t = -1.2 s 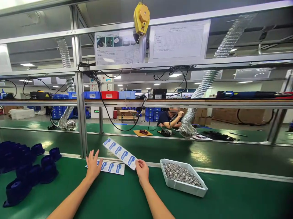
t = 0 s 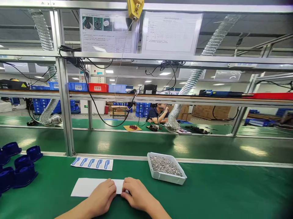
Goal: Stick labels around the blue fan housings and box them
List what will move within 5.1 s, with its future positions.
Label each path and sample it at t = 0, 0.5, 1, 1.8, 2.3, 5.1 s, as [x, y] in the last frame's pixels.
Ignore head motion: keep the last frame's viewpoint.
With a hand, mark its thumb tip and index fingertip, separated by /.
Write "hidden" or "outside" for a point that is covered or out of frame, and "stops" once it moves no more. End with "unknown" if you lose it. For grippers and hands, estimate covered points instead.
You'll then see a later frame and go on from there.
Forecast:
white strip of blue labels: [100, 187] [100, 187] [101, 186] [97, 187] [111, 185] [127, 189]
left hand: [114, 193]/[114, 197] [115, 191]/[114, 196] [115, 190]/[112, 196] [108, 192]/[108, 196] [108, 192]/[107, 196] [102, 197]/[101, 198]
right hand: [124, 196]/[123, 196] [123, 192]/[125, 194] [126, 191]/[128, 193] [118, 190]/[119, 192] [128, 189]/[132, 194] [117, 189]/[116, 193]

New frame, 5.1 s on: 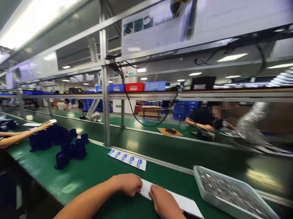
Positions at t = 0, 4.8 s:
white strip of blue labels: [168, 197] [155, 177]
left hand: [137, 193]/[136, 194] [150, 185]/[149, 178]
right hand: [153, 193]/[151, 197] [156, 186]/[163, 168]

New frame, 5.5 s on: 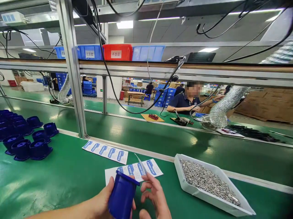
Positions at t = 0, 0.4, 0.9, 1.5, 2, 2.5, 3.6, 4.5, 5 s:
blue fan housing: [122, 195] [120, 186] [118, 184] [119, 191] stops
blue and white product label: [140, 163] [146, 177] [147, 176] [136, 199] [129, 205] stops
left hand: [112, 173]/[135, 189] [113, 163]/[124, 173] [112, 164]/[121, 169] [115, 168]/[119, 175] [117, 170]/[120, 177] stops
right hand: [144, 202]/[146, 174] [153, 189]/[154, 183] [152, 187]/[153, 185] [144, 197]/[145, 205] [136, 198]/[140, 210] [136, 203]/[139, 212] [134, 202]/[139, 211] stops

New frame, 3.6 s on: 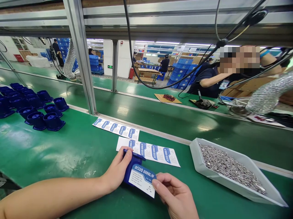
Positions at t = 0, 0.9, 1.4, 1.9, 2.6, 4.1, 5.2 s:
blue fan housing: [133, 168] [133, 168] [133, 168] [133, 168] [139, 178] [146, 160] [135, 172]
blue and white product label: [143, 180] [143, 179] [142, 178] [142, 177] [145, 188] [151, 159] [137, 175]
left hand: [131, 149]/[133, 155] [131, 148]/[133, 154] [131, 148]/[133, 154] [131, 148]/[133, 153] [136, 164]/[136, 157] [142, 170]/[133, 146] [142, 165]/[133, 164]
right hand: [151, 179]/[152, 185] [150, 179]/[152, 183] [151, 177]/[152, 183] [149, 174]/[151, 182] [143, 178]/[143, 160] [141, 176]/[143, 156] [146, 168]/[141, 163]

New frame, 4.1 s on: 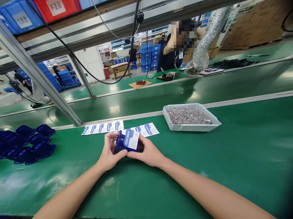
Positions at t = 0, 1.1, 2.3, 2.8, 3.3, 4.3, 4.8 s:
blue fan housing: [129, 142] [123, 155] [125, 153] [125, 154] [126, 154] [128, 157] [128, 161]
blue and white product label: [131, 139] [125, 156] [129, 156] [130, 157] [127, 155] [129, 157] [129, 163]
left hand: [126, 150]/[116, 136] [125, 147]/[120, 150] [131, 161]/[129, 146] [128, 150]/[127, 147] [118, 143]/[124, 146] [118, 149]/[125, 153] [123, 148]/[127, 154]
right hand: [127, 155]/[127, 140] [128, 147]/[128, 146] [128, 157]/[123, 146] [128, 149]/[123, 148] [122, 161]/[123, 148] [121, 164]/[128, 158] [127, 157]/[127, 156]

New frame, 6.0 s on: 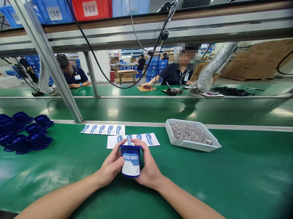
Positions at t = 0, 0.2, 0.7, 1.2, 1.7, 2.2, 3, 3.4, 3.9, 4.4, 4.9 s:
blue fan housing: [131, 161] [128, 161] [125, 162] [125, 160] [125, 161] [129, 160] [124, 161] [126, 162] [132, 154] [129, 163] [128, 162]
blue and white product label: [131, 164] [127, 164] [124, 165] [124, 163] [124, 165] [128, 164] [122, 166] [123, 162] [131, 156] [128, 166] [127, 166]
left hand: [124, 158]/[126, 140] [123, 155]/[124, 141] [127, 158]/[124, 142] [136, 178]/[120, 141] [136, 181]/[122, 143] [120, 159]/[121, 141] [123, 153]/[120, 141] [128, 158]/[120, 139] [135, 179]/[118, 137] [132, 189]/[122, 144] [129, 190]/[121, 145]
right hand: [126, 168]/[133, 144] [127, 165]/[131, 145] [130, 162]/[128, 145] [126, 166]/[129, 140] [124, 167]/[129, 142] [125, 171]/[131, 144] [129, 164]/[123, 146] [127, 167]/[125, 147] [130, 164]/[136, 140] [125, 176]/[132, 144] [125, 175]/[134, 142]

